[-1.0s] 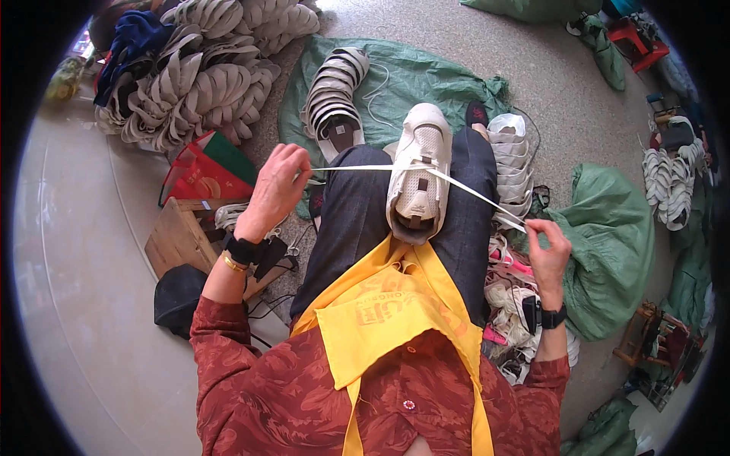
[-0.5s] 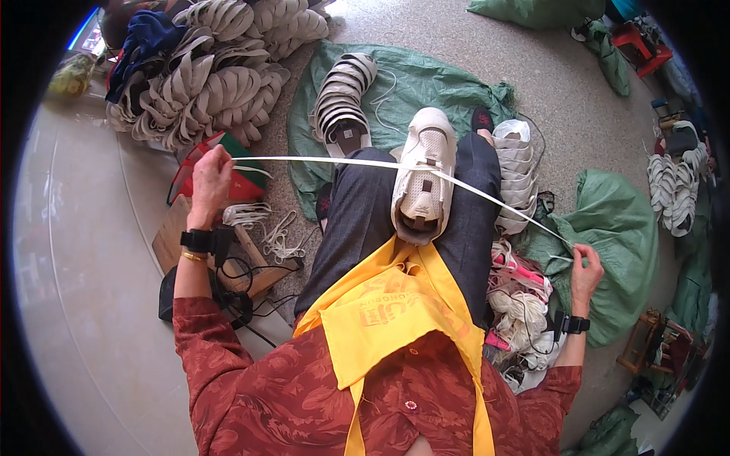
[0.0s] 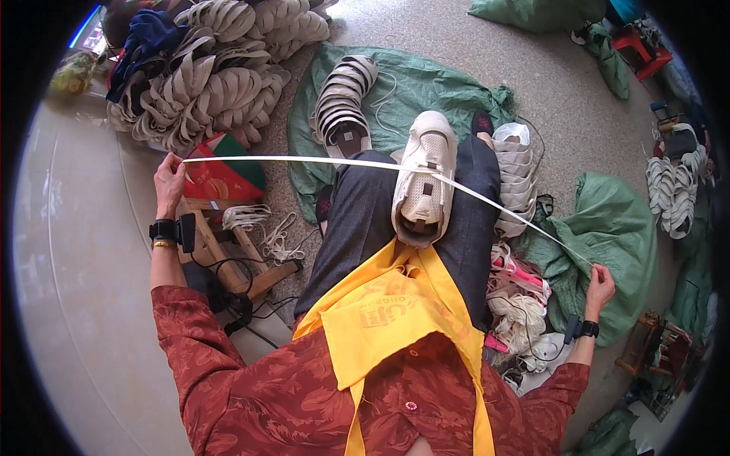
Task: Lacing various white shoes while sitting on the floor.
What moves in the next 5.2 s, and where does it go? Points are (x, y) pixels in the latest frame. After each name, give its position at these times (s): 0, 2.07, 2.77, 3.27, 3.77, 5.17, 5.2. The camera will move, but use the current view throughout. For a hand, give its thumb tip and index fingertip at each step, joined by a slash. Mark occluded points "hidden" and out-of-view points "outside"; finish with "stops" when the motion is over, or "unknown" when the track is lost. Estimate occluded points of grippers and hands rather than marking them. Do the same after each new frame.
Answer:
left hand: (182, 161)/(180, 163) (397, 183)/(384, 178) (399, 173)/(386, 171) (402, 162)/(387, 164) (408, 165)/(393, 164) (412, 179)/(411, 165) (412, 179)/(411, 164)
right hand: (596, 268)/(597, 264) (457, 178)/(454, 165) (450, 177)/(451, 171) (452, 178)/(453, 172) (452, 176)/(456, 173) (450, 188)/(448, 180) (448, 189)/(447, 180)

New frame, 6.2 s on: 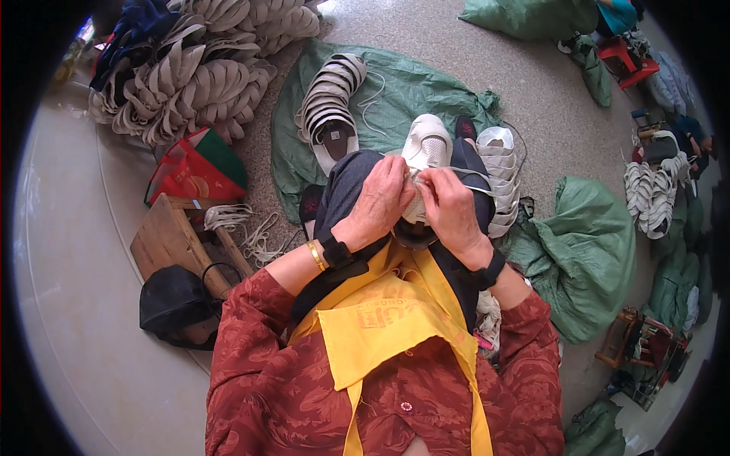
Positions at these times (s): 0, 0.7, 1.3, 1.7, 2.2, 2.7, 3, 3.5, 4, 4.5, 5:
white flat shoelace: (420, 172) (417, 170) (465, 183) (463, 174) (472, 180) (475, 177) (427, 179) (421, 179) (426, 180) (425, 179) (430, 184)
left hand: (409, 180)/(403, 172) (408, 177)/(406, 168) (409, 173)/(404, 170) (409, 177)/(403, 172) (422, 166)/(418, 164) (432, 170)/(428, 171) (314, 139)/(308, 158) (349, 169)/(341, 156) (404, 171)/(403, 164) (405, 159)/(397, 155) (415, 178)/(408, 170)
right hand: (422, 185)/(425, 178) (417, 175)/(423, 173) (551, 195)/(546, 204) (543, 183)/(530, 187) (542, 192)/(526, 192) (553, 185)/(540, 194) (554, 233)/(552, 239) (508, 211)/(507, 204) (456, 197)/(458, 190) (455, 198)/(459, 196) (487, 218)/(487, 224)

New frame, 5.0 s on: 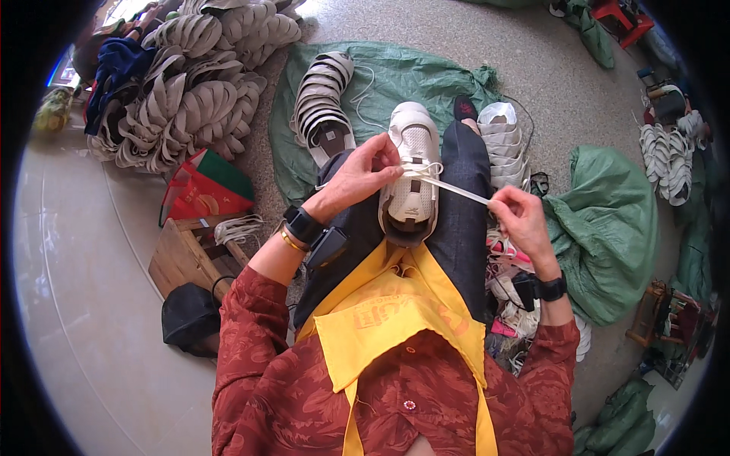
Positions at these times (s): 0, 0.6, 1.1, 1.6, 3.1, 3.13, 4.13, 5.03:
left hand: (403, 170)/(395, 163) (400, 181)/(387, 178) (387, 182)/(378, 182) (364, 183)/(355, 181) (340, 184)/(334, 182) (338, 182)/(331, 181) (205, 185)/(199, 185) (183, 167)/(181, 165)
right hand: (487, 203)/(488, 210) (431, 175)/(435, 172) (434, 178)/(439, 168) (446, 190)/(448, 185) (473, 201)/(475, 197) (476, 202)/(477, 196) (582, 238)/(581, 235) (555, 220)/(555, 224)

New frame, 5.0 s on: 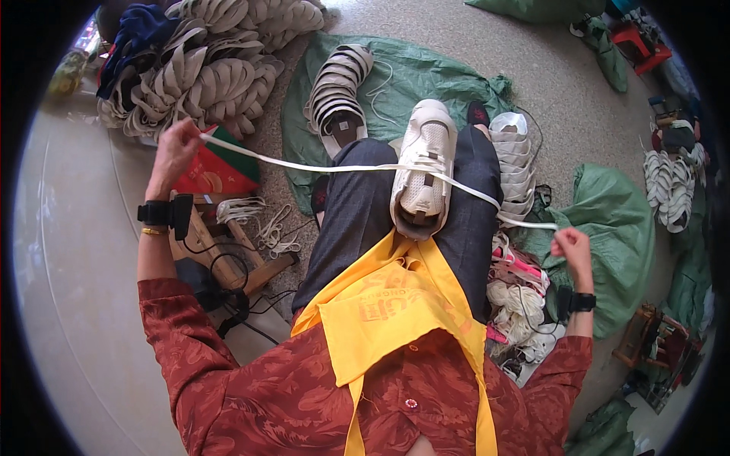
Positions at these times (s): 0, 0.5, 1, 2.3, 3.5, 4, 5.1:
white flat shoelace: (425, 165) (428, 167) (428, 166) (427, 165) (430, 164) (429, 161) (462, 181)
left hand: (197, 138)/(195, 135) (351, 188)/(343, 189) (391, 162)/(387, 163) (399, 160)/(394, 159) (410, 168)/(399, 162) (411, 177)/(401, 165) (408, 167)/(400, 165)
right hand: (558, 232)/(557, 237) (474, 214)/(470, 213) (459, 177)/(457, 169) (454, 180)/(465, 181) (450, 191)/(449, 185) (422, 182)/(424, 177) (541, 198)/(540, 205)

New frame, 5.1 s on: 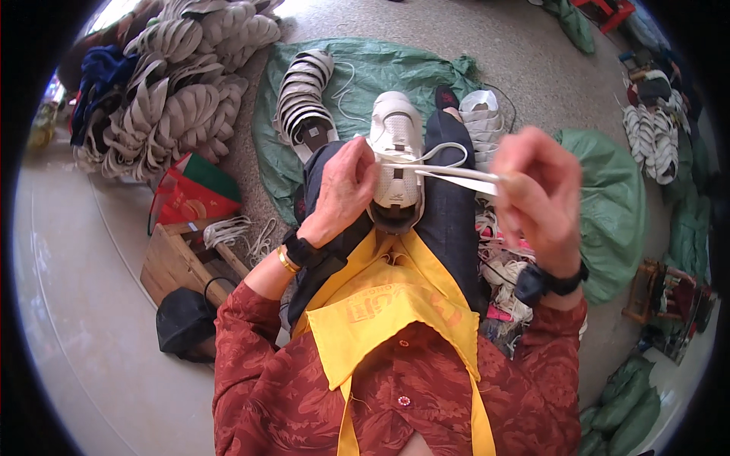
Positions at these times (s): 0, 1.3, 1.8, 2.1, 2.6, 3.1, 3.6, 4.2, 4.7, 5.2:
white flat shoelace: (428, 169) (432, 154) (396, 168) (397, 166) (399, 164) (399, 163) (399, 166) (403, 167) (398, 169) (396, 168)
left hand: (376, 163)/(367, 162) (392, 179)/(387, 175) (254, 169)/(248, 177) (347, 169)/(338, 164) (377, 165)/(367, 163) (376, 162)/(373, 158) (376, 160)/(375, 157) (378, 173)/(373, 163) (365, 183)/(357, 181) (361, 190)/(349, 187)
right hand: (506, 173)/(508, 181) (513, 137)/(499, 149) (569, 200)/(565, 200) (477, 179)/(472, 174) (434, 186)/(434, 183) (429, 186)/(433, 183) (433, 188)/(438, 183) (462, 194)/(467, 195) (462, 195)/(464, 193) (439, 202)/(440, 191)

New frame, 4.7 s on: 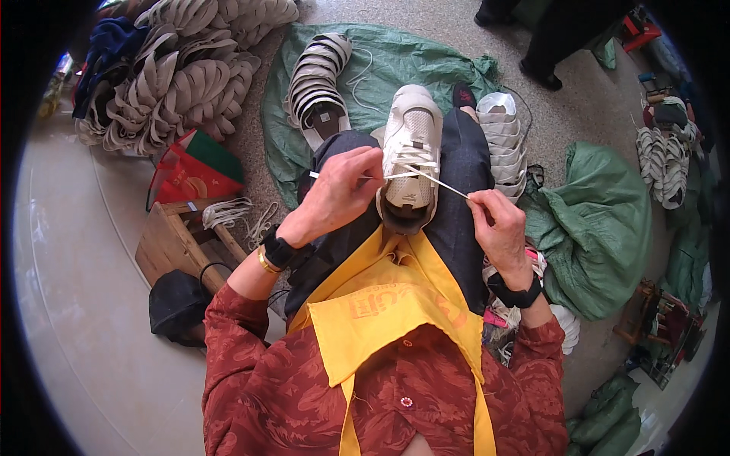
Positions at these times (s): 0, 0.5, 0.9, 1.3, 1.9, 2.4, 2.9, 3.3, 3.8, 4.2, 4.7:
white sneaker upper: (411, 160) (411, 160) (411, 159) (410, 159) (408, 160) (408, 161) (408, 161) (408, 161) (422, 157) (424, 161) (426, 164)
white flat shoelace: (413, 166) (411, 166) (423, 161) (414, 160) (414, 169) (410, 167) (409, 161) (415, 168) (423, 183) (433, 189) (438, 188)
left hand: (377, 178)/(369, 175) (373, 185)/(361, 182) (412, 159)/(406, 153) (393, 153)/(383, 146) (375, 180)/(366, 176) (374, 175)/(365, 165) (376, 116)/(367, 108) (414, 103)/(413, 95) (424, 182)/(425, 173) (410, 177)/(410, 168) (402, 157)/(388, 151)
right hand: (474, 200)/(478, 198) (451, 205)/(454, 194) (428, 173)/(430, 166) (411, 195)/(411, 187) (527, 239)/(530, 232) (441, 190)/(444, 193) (440, 193)/(443, 198) (449, 195)/(450, 195) (439, 199)/(437, 199) (471, 220)/(467, 223) (488, 230)/(482, 230)

